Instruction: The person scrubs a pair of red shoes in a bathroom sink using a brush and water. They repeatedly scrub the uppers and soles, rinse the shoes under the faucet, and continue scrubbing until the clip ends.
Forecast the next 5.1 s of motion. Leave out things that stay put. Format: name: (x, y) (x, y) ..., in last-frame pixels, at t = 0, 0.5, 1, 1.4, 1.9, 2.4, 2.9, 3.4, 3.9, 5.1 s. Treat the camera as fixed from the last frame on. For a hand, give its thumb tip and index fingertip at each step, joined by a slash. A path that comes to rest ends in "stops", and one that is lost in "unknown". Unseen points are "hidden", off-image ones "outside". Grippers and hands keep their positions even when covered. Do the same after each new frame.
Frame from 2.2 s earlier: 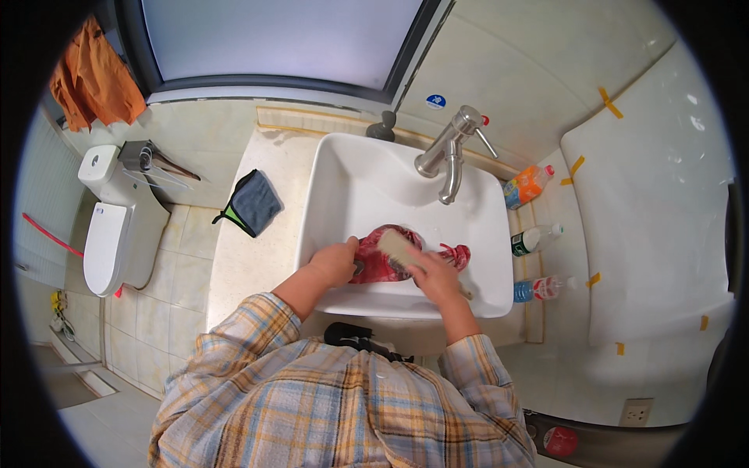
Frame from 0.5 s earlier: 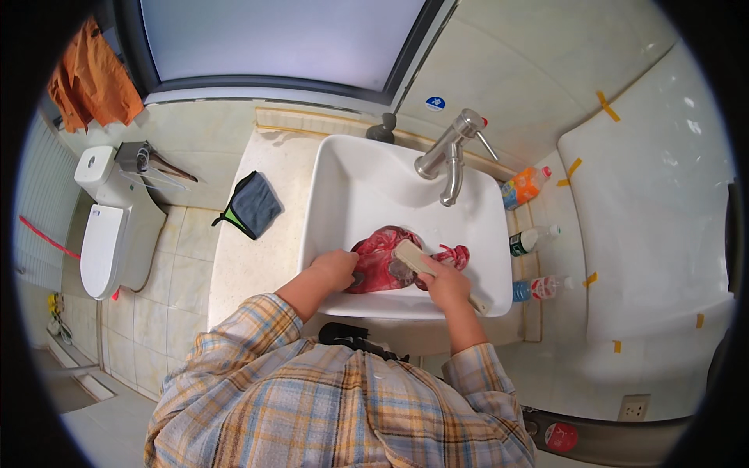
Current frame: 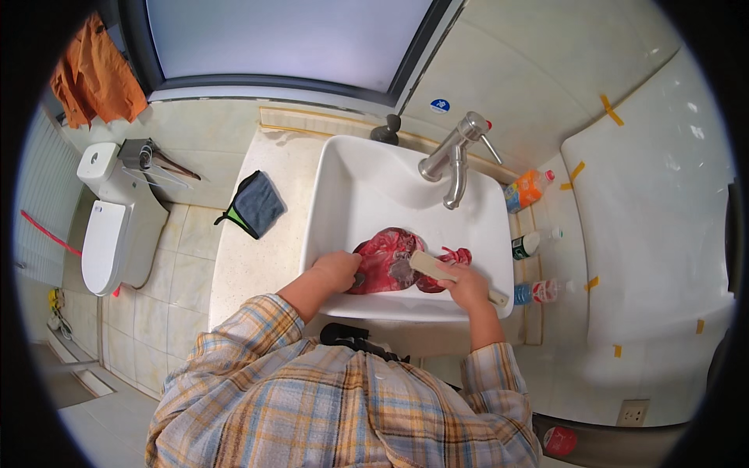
beige long-handled scrub brush: (446, 274) (448, 278) (426, 275) (433, 270) (423, 266) (423, 267) (428, 267) (427, 258) (420, 255) (448, 271)
right hand: (438, 283)/(436, 265) (442, 287)/(438, 272) (423, 288)/(421, 270) (426, 280)/(427, 262) (417, 276)/(418, 258) (417, 279)/(419, 262) (423, 279)/(425, 260) (422, 270)/(424, 252) (415, 268)/(417, 250) (439, 282)/(438, 267)

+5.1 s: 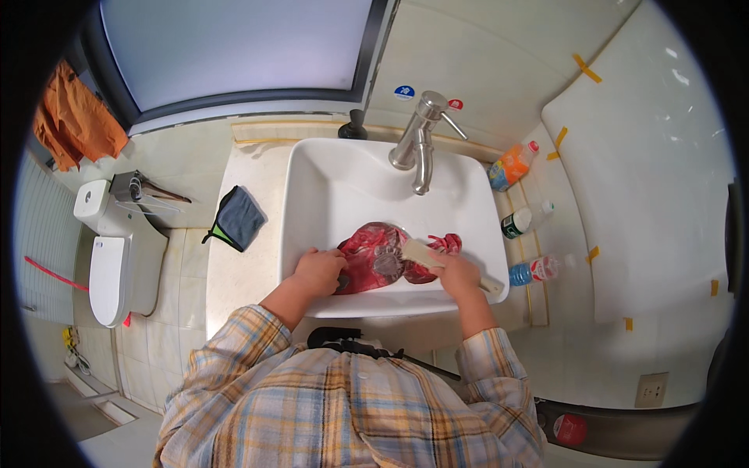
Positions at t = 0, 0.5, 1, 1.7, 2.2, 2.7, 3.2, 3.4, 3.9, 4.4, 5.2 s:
beige long-handled scrub brush: (438, 260) (437, 263) (396, 271) (447, 251) (451, 244) (412, 257) (423, 260) (421, 256) (438, 262) (438, 255) (401, 261)
left hand: (333, 282)/(343, 271) (330, 286)/(340, 270) (328, 285)/(338, 268) (398, 272)/(401, 271) (370, 249)/(368, 249) (337, 286)/(349, 274) (335, 288)/(347, 275) (336, 286)/(348, 273) (338, 287)/(348, 276) (344, 289)/(352, 278) (345, 286)/(354, 283)
right hand: (429, 272)/(427, 257) (426, 273)/(425, 258) (393, 282)/(388, 265) (439, 259)/(444, 241) (444, 254)/(450, 236) (405, 264)/(405, 249) (413, 267)/(413, 253) (414, 266)/(414, 252) (432, 275)/(427, 259) (433, 266)/(430, 250) (406, 270)/(403, 251)

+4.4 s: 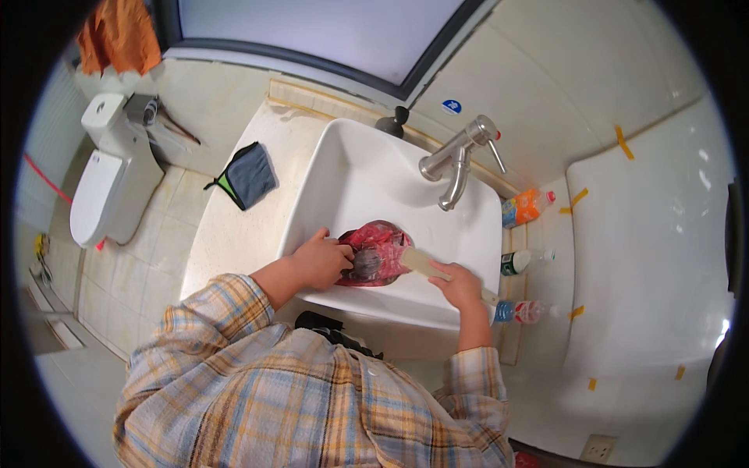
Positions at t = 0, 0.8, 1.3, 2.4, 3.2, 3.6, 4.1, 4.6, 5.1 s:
beige long-handled scrub brush: (434, 270) (398, 266) (411, 265) (383, 275) (412, 272) (420, 274) (415, 272) (399, 264) (382, 267)
left hand: (336, 278)/(346, 269) (338, 275)/(347, 275) (353, 275)/(349, 276) (321, 273)/(317, 269) (329, 279)/(337, 250) (326, 278)/(337, 249) (326, 269)/(338, 242) (323, 271)/(338, 242) (318, 270)/(335, 241)
right hand: (427, 280)/(428, 264) (400, 276)/(402, 257) (412, 276)/(417, 258) (390, 289)/(387, 261) (407, 284)/(410, 258) (418, 287)/(415, 261) (414, 283)/(408, 258) (401, 275)/(394, 253) (384, 280)/(379, 258)

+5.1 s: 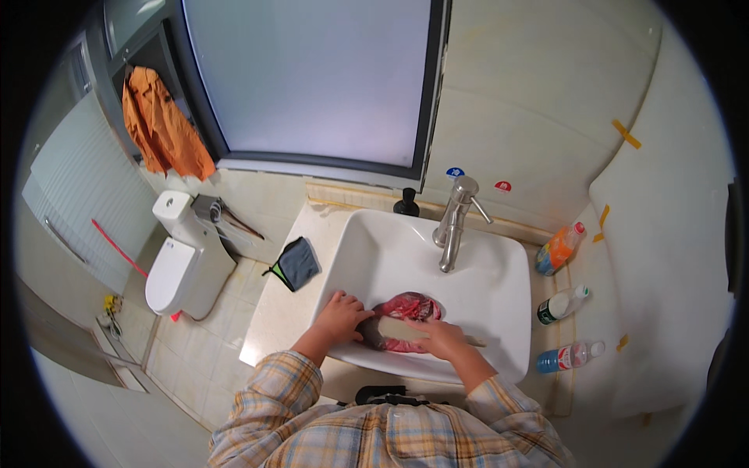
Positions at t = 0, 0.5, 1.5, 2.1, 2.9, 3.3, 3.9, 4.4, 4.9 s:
beige long-handled scrub brush: (417, 333) (417, 328) (443, 321) (432, 324) (424, 343) (423, 336) (421, 327) (440, 325) (450, 336)
right hand: (418, 345)/(413, 325) (417, 339)/(412, 317) (438, 331)/(435, 311) (425, 335)/(422, 313) (422, 352)/(413, 331) (420, 348)/(412, 328) (420, 341)/(413, 321) (434, 337)/(429, 317) (443, 346)/(434, 327)

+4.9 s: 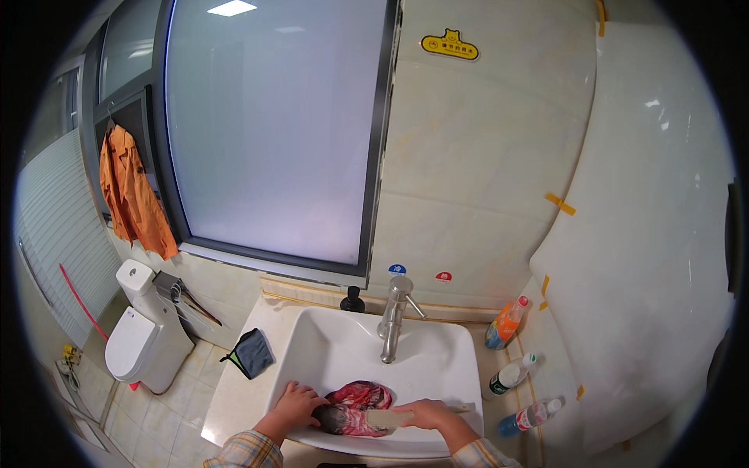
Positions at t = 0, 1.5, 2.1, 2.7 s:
left hand: (316, 425)/(326, 404) (331, 421)/(334, 405) stops

